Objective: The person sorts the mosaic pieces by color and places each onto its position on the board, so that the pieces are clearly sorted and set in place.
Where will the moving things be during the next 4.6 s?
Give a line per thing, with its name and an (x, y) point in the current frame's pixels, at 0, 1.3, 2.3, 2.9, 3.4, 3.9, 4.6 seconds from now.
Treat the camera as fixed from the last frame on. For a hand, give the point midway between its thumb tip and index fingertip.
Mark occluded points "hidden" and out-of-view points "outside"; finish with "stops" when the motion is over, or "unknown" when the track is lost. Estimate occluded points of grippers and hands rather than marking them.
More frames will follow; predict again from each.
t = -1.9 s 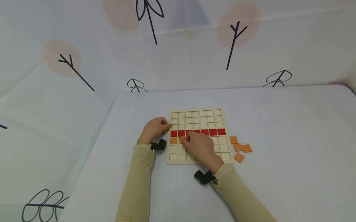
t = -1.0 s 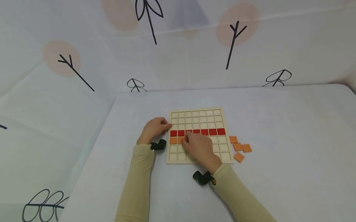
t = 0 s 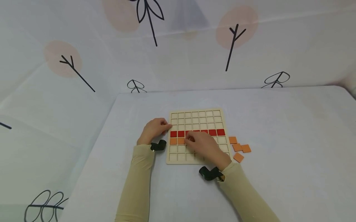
orange square tile: (246, 149) (246, 149) (246, 149) (245, 147) (246, 146) (247, 144) (226, 140)
right hand: (191, 142) (208, 137) (242, 143) (249, 149) (249, 146) (248, 143) (230, 140)

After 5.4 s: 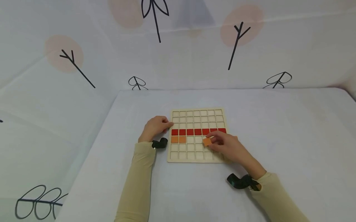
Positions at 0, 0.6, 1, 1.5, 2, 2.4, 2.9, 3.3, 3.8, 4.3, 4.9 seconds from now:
orange square tile: (207, 142) (197, 139) (193, 139) (192, 139) stops
right hand: (213, 143) (202, 140) (198, 139) (198, 140) (197, 141) (197, 141) (208, 140) (220, 138) (232, 135) (239, 139) (240, 140)

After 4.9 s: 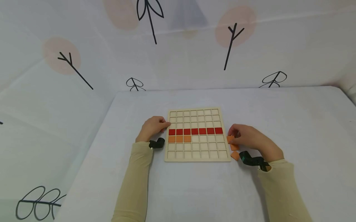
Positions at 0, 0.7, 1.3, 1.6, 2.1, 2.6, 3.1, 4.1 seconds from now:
orange square tile: (230, 139) (232, 139) (231, 139) (230, 139) (226, 133) (219, 135) (212, 136) (201, 138)
right hand: (236, 139) (235, 139) (235, 137) (233, 136) (230, 133) (224, 136) (219, 137) (207, 139)

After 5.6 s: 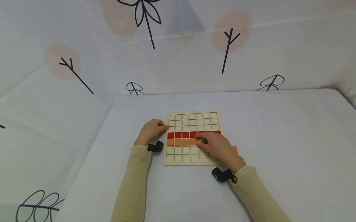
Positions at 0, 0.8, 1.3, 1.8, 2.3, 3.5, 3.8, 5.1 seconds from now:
orange square tile: (234, 150) (234, 150) (234, 150) (234, 150) (234, 150) (234, 150) (233, 149) (230, 143)
right hand: (201, 143) (202, 142) (205, 140) (212, 138) (219, 135) (237, 144) (236, 146) (238, 144)

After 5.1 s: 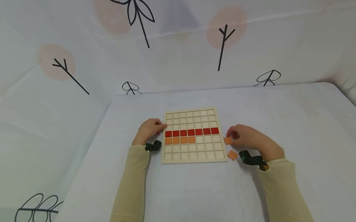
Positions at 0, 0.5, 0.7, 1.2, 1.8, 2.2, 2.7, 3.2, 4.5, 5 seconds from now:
orange square tile: (228, 141) (227, 140) (227, 140) (226, 138) (223, 133) (219, 133) (214, 134) (211, 135) (202, 138) (201, 139)
right hand: (236, 141) (234, 140) (233, 140) (231, 137) (229, 133) (225, 134) (219, 136) (217, 135) (209, 139) (207, 140)

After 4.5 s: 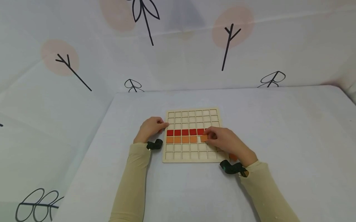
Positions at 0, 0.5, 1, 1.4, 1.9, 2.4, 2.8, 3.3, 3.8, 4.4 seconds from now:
right hand: (211, 139) (210, 140) (208, 140) (209, 140) (212, 139) (224, 137) (231, 140) (237, 146) stops

